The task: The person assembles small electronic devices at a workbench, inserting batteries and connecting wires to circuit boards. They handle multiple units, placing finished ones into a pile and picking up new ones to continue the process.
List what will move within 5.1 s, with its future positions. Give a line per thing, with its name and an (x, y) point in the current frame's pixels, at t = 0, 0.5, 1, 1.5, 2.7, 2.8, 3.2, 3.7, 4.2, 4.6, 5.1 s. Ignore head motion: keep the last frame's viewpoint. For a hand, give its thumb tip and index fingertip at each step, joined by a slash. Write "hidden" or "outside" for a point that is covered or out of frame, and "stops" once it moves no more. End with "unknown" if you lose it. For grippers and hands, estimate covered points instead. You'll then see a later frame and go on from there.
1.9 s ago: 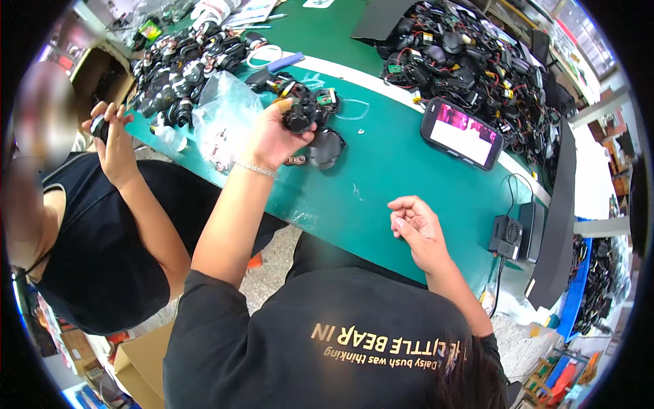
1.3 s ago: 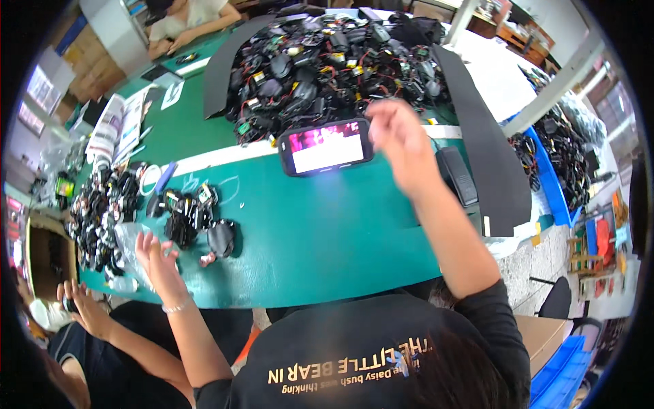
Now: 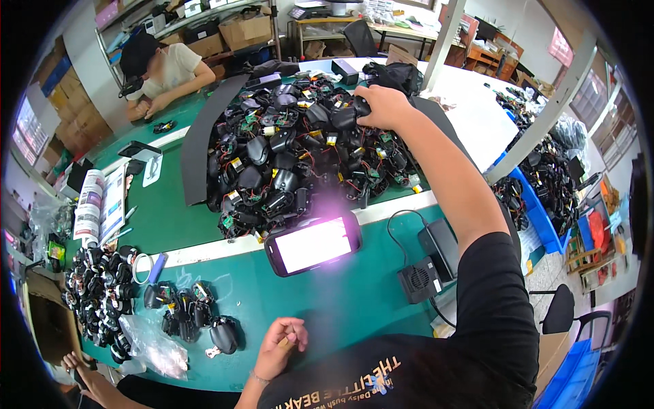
black device with circuit board and wired battery: (350, 110) (374, 82) (342, 124) (337, 337) (337, 317) (337, 315) (334, 314) (335, 311) (326, 304) (319, 308) (332, 312)
left hand: (295, 334)/(302, 323) (296, 334)/(302, 321) (299, 327)/(303, 309) (303, 321)/(338, 321) (321, 304)/(349, 302) (319, 303)/(345, 302) (319, 303)/(339, 301) (316, 297)/(341, 298) (301, 291)/(332, 288) (295, 298)/(325, 293) (325, 313)/(336, 303)
right hand: (362, 120)/(359, 95) (375, 47)/(371, 47) (351, 86)/(318, 89) (341, 322)/(315, 304) outside unknown

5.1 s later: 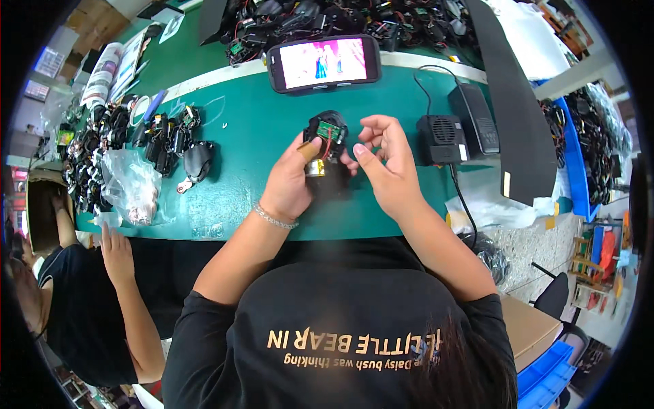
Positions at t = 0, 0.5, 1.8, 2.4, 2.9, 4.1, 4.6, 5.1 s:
black device with circuit board and wired battery: (326, 140) (325, 150) (356, 160) (340, 177) (353, 177) (346, 181) (339, 182) (336, 182)
black open device housing: (160, 151) (160, 151) (160, 151) (160, 151) (160, 151) (169, 141) (172, 137) (175, 132)
left hand: (317, 138)/(334, 131) (307, 141)/(321, 130) (322, 162)/(311, 136) (145, 153)/(139, 137) (145, 150)/(143, 126) (179, 142)/(161, 126) (186, 136)/(167, 115) (187, 132)/(169, 115)
right hand: (353, 147)/(355, 131) (325, 161)/(333, 137) (346, 157)/(353, 139) (346, 164)/(347, 150) (364, 160)/(361, 152) (358, 169)/(357, 163) (353, 167)/(351, 161) (349, 168)/(348, 162)

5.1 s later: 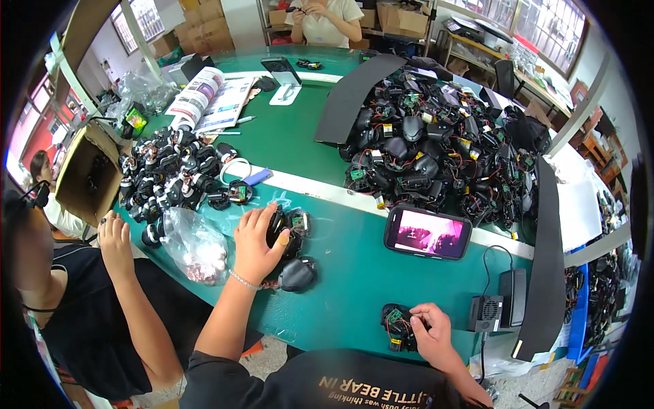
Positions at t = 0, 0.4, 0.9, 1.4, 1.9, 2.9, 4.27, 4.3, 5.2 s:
black open device housing: (277, 229) (277, 230) (279, 230) (278, 229) (277, 231) (260, 228) (261, 197) stops
device with smooth dark grey shell: (297, 275) (297, 275) (297, 275) (297, 275) (297, 275) (297, 275) (297, 275) (297, 275) (305, 254)
left hand: (285, 232)/(274, 205) (285, 234)/(274, 206) (285, 233)/(273, 206) (285, 234)/(271, 205) (285, 234)/(270, 203) (265, 231)/(263, 211) (287, 239)/(274, 206) (285, 237)/(272, 204) (313, 269)/(297, 218)

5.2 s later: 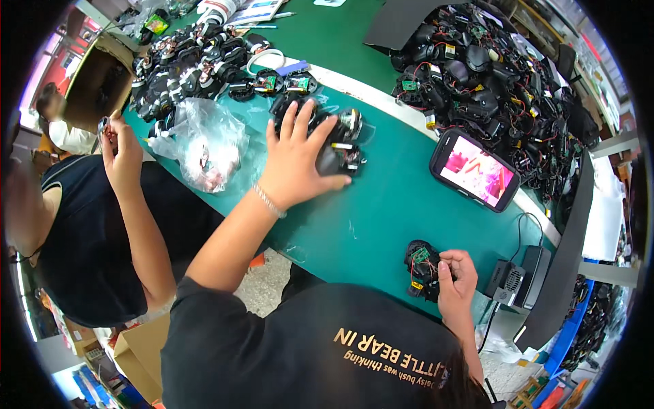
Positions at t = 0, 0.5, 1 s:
device with smooth dark grey shell: (336, 160) (330, 144) (338, 127)
bunch of black devices with circuit boards: (329, 121) (325, 113) (325, 105)
left hand: (341, 180)/(334, 117) (317, 156)/(295, 101) (341, 144)/(341, 104)

